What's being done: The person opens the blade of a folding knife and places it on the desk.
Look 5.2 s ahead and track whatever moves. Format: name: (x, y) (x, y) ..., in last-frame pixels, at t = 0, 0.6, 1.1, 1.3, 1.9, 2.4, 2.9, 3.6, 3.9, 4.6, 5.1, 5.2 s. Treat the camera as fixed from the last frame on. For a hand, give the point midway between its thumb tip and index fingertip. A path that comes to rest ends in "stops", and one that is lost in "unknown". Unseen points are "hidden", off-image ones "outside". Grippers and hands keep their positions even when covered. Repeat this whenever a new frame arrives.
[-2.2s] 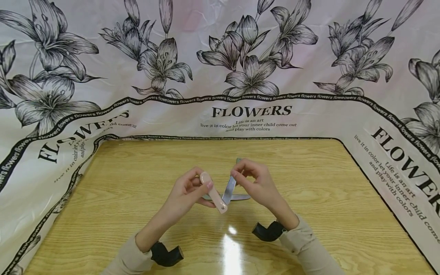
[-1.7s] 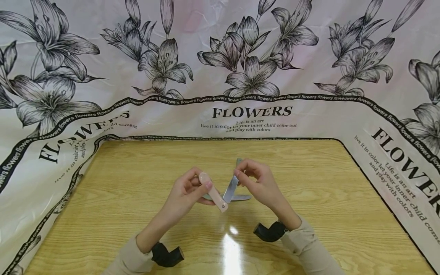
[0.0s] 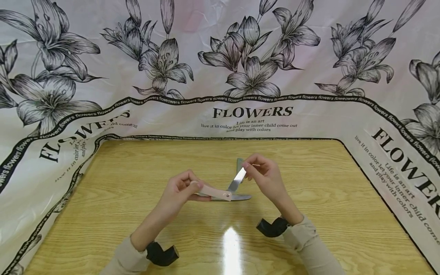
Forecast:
pink folding knife: (225, 196) (226, 185) (225, 178) (224, 177) (222, 174) (221, 172) (221, 175) (221, 181) (221, 182) (220, 180) (225, 181) (224, 181)
left hand: (206, 185) (205, 178) (203, 173) (201, 173) (199, 171) (200, 169) (206, 171) (207, 175) (207, 175) (207, 175) (212, 177) (212, 176)
right hand: (246, 166) (254, 163) (256, 167) (256, 169) (256, 175) (253, 173) (250, 175) (249, 182) (250, 177) (245, 170) (250, 169) (251, 168)

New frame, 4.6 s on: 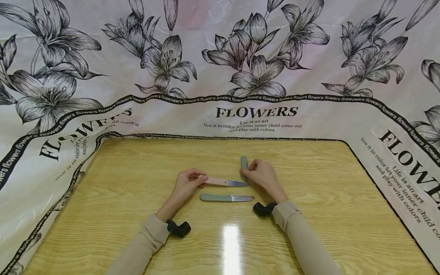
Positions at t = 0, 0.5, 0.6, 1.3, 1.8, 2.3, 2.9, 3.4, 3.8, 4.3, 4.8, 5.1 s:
green folding knife: (245, 168) (248, 165) (249, 165) (249, 164) (250, 161) (251, 160) (245, 164) (230, 178) (227, 179) stops
left hand: (210, 176) (215, 177) (215, 176) (214, 176) (214, 175) (213, 175) (211, 167) (222, 169) (224, 174) (222, 176) (222, 178) (223, 180)
right hand: (249, 171) (254, 169) (254, 169) (254, 168) (255, 165) (255, 163) (250, 167) (236, 180) (234, 182) (231, 180) (237, 173) (241, 177)

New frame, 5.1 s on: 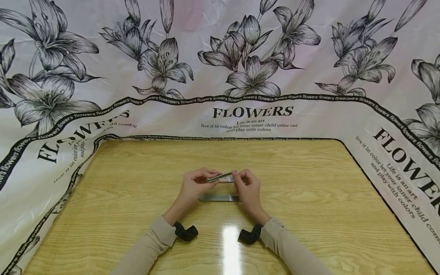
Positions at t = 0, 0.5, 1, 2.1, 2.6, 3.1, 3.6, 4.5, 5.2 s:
green folding knife: (220, 176) (226, 179) (229, 179) (221, 194) (218, 194) (218, 194) (219, 196) (219, 193) (220, 192)
left hand: (221, 179) (227, 184) (230, 186) (226, 180) (220, 180) (218, 178) (218, 177) (212, 175) (210, 175)
right hand: (238, 176) (237, 178) (239, 177) (230, 187) (227, 186) (230, 184) (230, 183) (237, 178) (239, 177)

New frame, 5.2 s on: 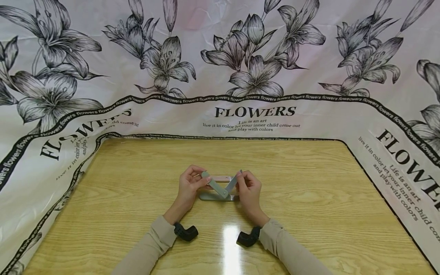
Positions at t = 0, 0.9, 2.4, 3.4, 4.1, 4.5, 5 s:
green folding knife: (222, 192) (223, 191) (221, 184) (218, 174) (221, 168) (225, 163) (227, 161)
left hand: (212, 175) (211, 175) (205, 172) (198, 171) (202, 166) (206, 161) (209, 157)
right hand: (241, 177) (243, 174) (247, 173) (245, 175) (247, 169) (251, 164) (252, 161)

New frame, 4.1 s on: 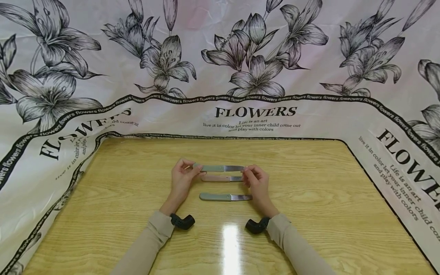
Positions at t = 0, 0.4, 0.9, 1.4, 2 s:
green folding knife: (221, 168) (225, 164) stops
left hand: (202, 166) (206, 162) (209, 158) stops
right hand: (247, 170) (251, 165) (253, 161) (252, 164) (251, 166)

